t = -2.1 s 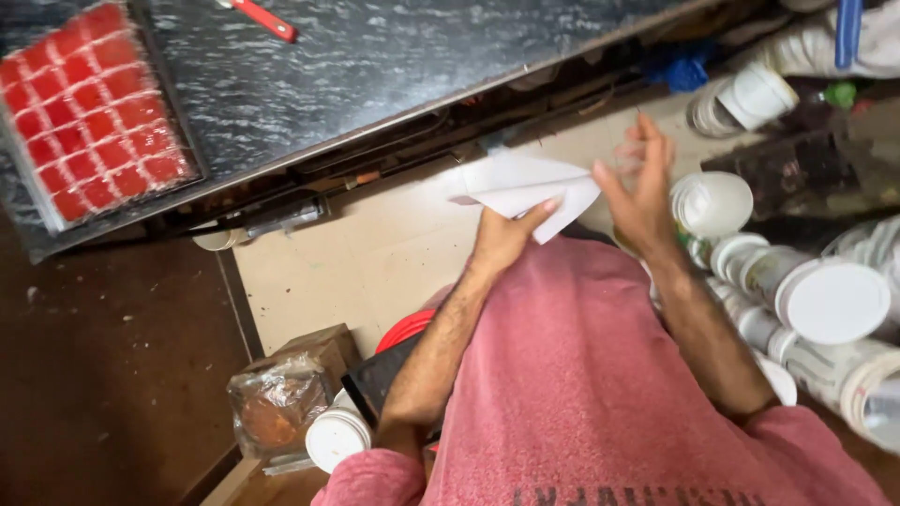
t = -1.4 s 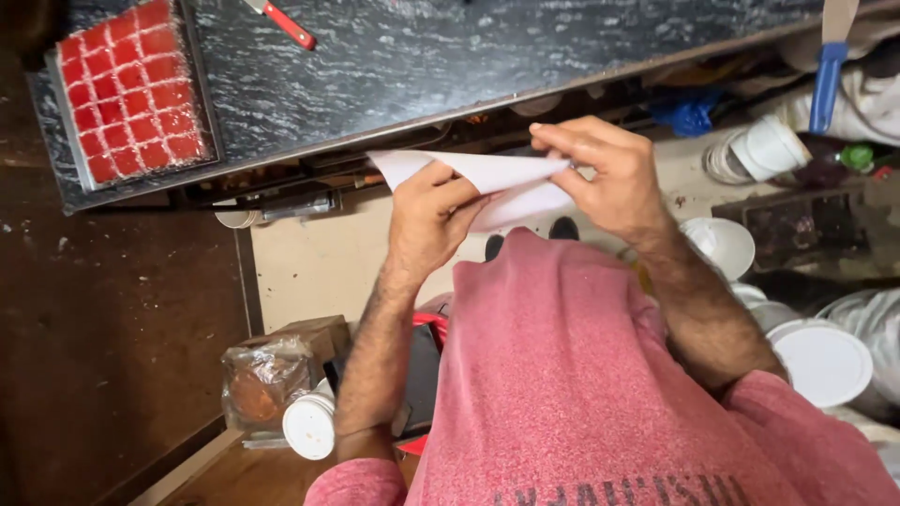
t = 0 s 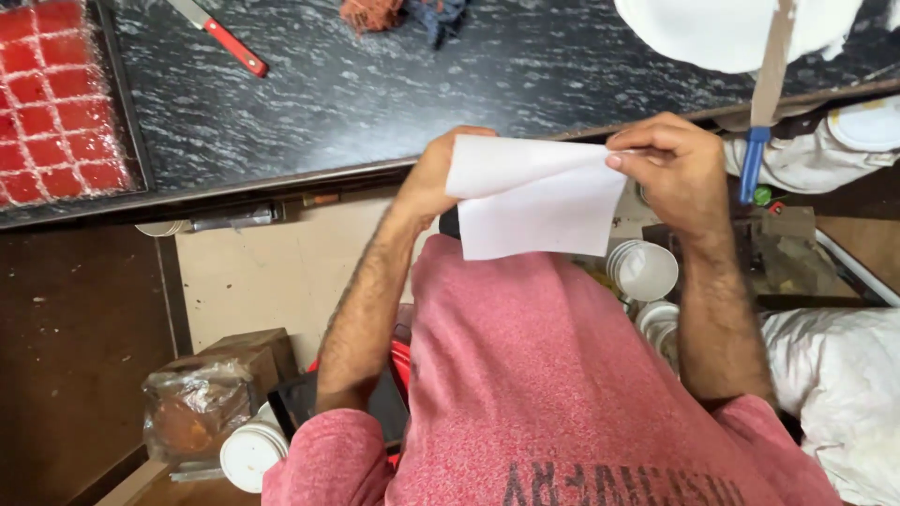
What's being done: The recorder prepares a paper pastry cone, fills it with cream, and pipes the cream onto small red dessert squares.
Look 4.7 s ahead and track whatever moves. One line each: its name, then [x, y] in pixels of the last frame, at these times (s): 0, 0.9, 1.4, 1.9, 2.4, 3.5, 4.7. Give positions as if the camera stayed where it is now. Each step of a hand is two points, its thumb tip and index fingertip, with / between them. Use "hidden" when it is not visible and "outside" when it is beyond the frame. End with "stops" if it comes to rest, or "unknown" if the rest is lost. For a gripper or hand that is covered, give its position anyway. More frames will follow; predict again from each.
white paper pastry cone: [534, 190] [548, 140] [526, 138] [528, 110] [619, 147] [466, 173] [467, 152]
blue-handled palette knife: [768, 91] [768, 91] [768, 91] [768, 91] [768, 91] [773, 109] [637, 139]
left hand: [492, 168]/[488, 132] [481, 127]/[487, 78] [519, 125]/[514, 81] [594, 173]/[584, 149] [565, 123]/[545, 122] [454, 160]/[446, 156] [485, 122]/[483, 111]
right hand: [612, 162]/[614, 140] [646, 137]/[641, 126] [647, 135]/[644, 125] [588, 153]/[571, 139] [710, 151]/[699, 130] [745, 162]/[779, 132] [671, 181]/[664, 172]

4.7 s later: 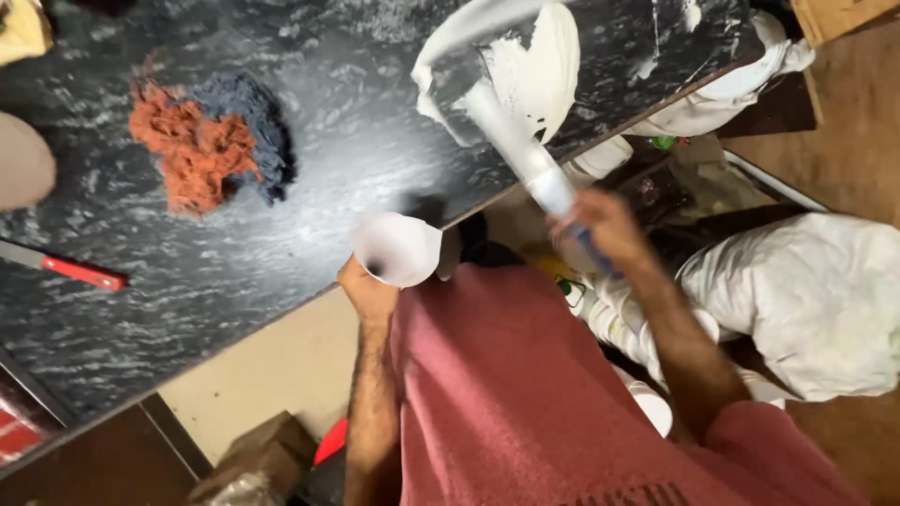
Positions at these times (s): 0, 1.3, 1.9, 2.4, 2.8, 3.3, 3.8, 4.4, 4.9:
white paper pastry cone: [395, 249] [472, 229] [446, 241] [414, 239] [381, 281] [395, 330] [434, 260] [424, 261] [455, 247]
blue-handled palette knife: [541, 176] hidden hidden hidden [480, 128] [538, 67] [617, 82] [548, 150] [653, 117]
left hand: [400, 216]/[394, 206] [420, 217]/[407, 215] [408, 198]/[388, 210] [424, 194]/[402, 200] [432, 222]/[412, 232] [434, 251]/[398, 256] [452, 211]/[420, 213] [462, 208]/[424, 207] [529, 170]/[504, 157]

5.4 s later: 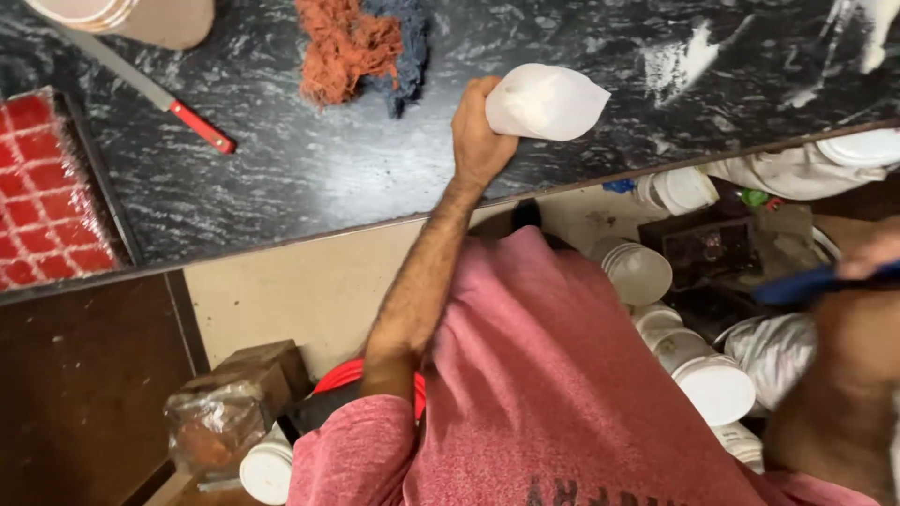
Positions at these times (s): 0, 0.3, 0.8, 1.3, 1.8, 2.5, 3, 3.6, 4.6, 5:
white paper pastry cone: [543, 103] [540, 123] [507, 118] [491, 153] [482, 160] [506, 215] [506, 224] [502, 134] [388, 159] [332, 175]
blue-handled palette knife: [823, 281] [671, 122] [651, 40] stops
left hand: [514, 105]/[500, 80] [510, 120]/[495, 92] [523, 150]/[491, 100] [523, 168]/[492, 121] [512, 166]/[490, 129] [527, 246]/[540, 183] [529, 204]/[545, 191] [506, 105]/[502, 80] [340, 103]/[382, 104] [290, 131]/[307, 100]
right hand: [872, 254]/[840, 257] [661, 222]/[669, 192] [532, 156]/[541, 100] [493, 142]/[509, 130] [483, 158]/[495, 145] [517, 201]/[500, 187] [526, 196]/[514, 186] [728, 108]/[713, 79] [539, 210]/[521, 185] [403, 261]/[393, 229]

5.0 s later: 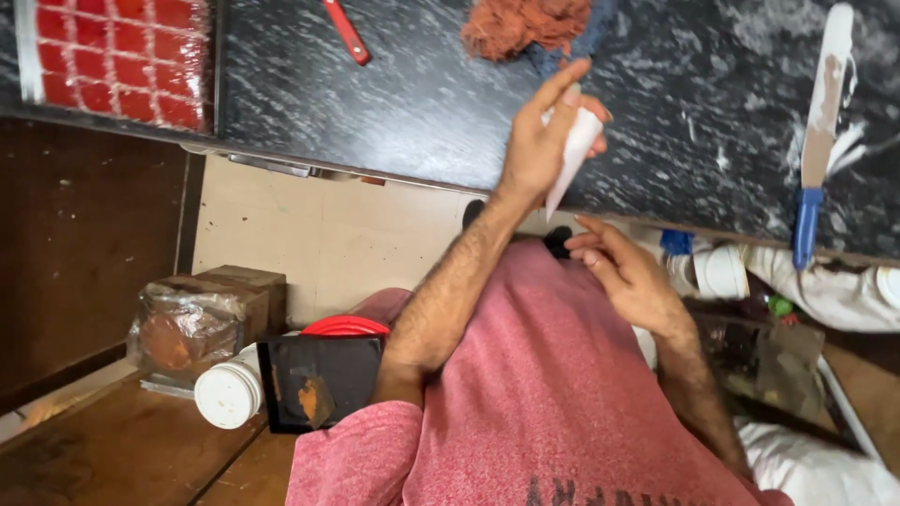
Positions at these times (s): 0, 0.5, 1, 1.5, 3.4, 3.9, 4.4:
white paper pastry cone: [574, 148] [539, 180] [399, 241] [262, 285] [354, 271] [354, 279] [340, 271]
left hand: [571, 92]/[588, 71] [579, 215]/[605, 186] [381, 254]/[360, 215] [288, 274]/[262, 264] [350, 259]/[351, 251] [348, 262]/[353, 254] [333, 253]/[345, 246]
right hand: [588, 252]/[580, 219] [586, 144]/[517, 150] [431, 291]/[415, 216] [236, 271]/[239, 269] unknown

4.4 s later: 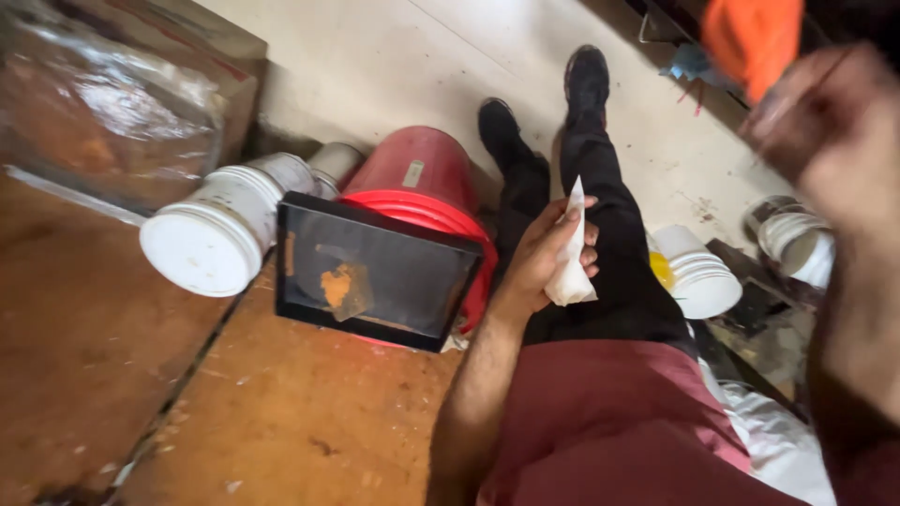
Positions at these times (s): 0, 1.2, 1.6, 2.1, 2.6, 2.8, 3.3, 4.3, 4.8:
white paper pastry cone: [571, 250] [834, 334] outside outside outside outside outside outside outside
orange-handled scissors: [755, 42] [809, 188] [623, 382] [546, 375] [524, 379] [515, 374] [554, 395] [510, 404] [512, 402]
left hand: [575, 214]/[591, 201] [889, 305]/outside outside outside outside outside [803, 505]/[854, 451] outside outside
right hand: [796, 126]/[801, 122] [877, 275]/[876, 264] [711, 472]/[783, 422] outside/[677, 466] outside/[664, 478] outside/[653, 475] outside outside/[632, 497] outside

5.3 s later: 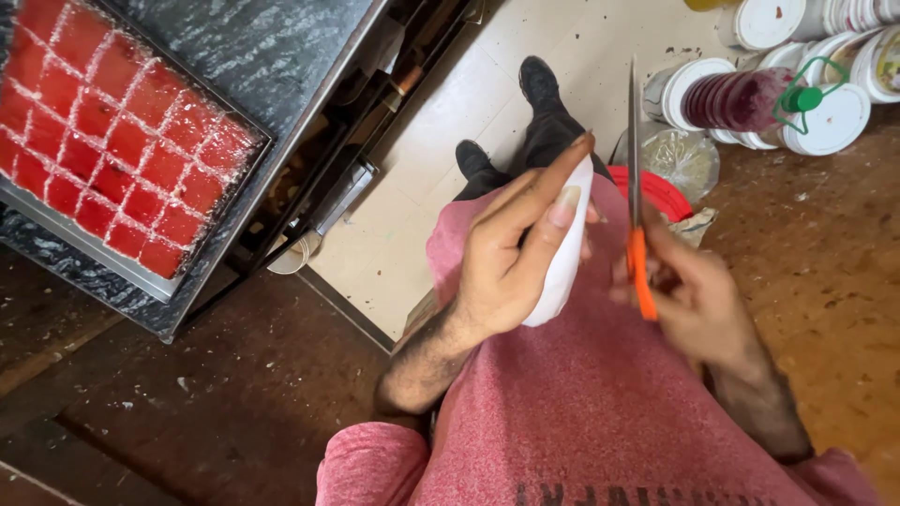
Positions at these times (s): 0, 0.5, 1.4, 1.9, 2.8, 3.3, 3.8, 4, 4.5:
white paper pastry cone: [564, 246] [507, 131] outside outside outside [234, 27] [96, 235] [91, 220] [101, 180]
orange-handled scissors: [636, 218] outside [347, 49] stops
left hand: [569, 208]/[583, 154] [489, 81]/[486, 26] outside outside outside [229, 83]/[234, 54] [96, 252]/[103, 222] [99, 233]/[107, 207] [111, 193]/[117, 172]
right hand: [624, 286]/[628, 205] outside outside outside outside outside [43, 208]/[73, 220] [26, 198]/[77, 207] [22, 142]/[70, 158]

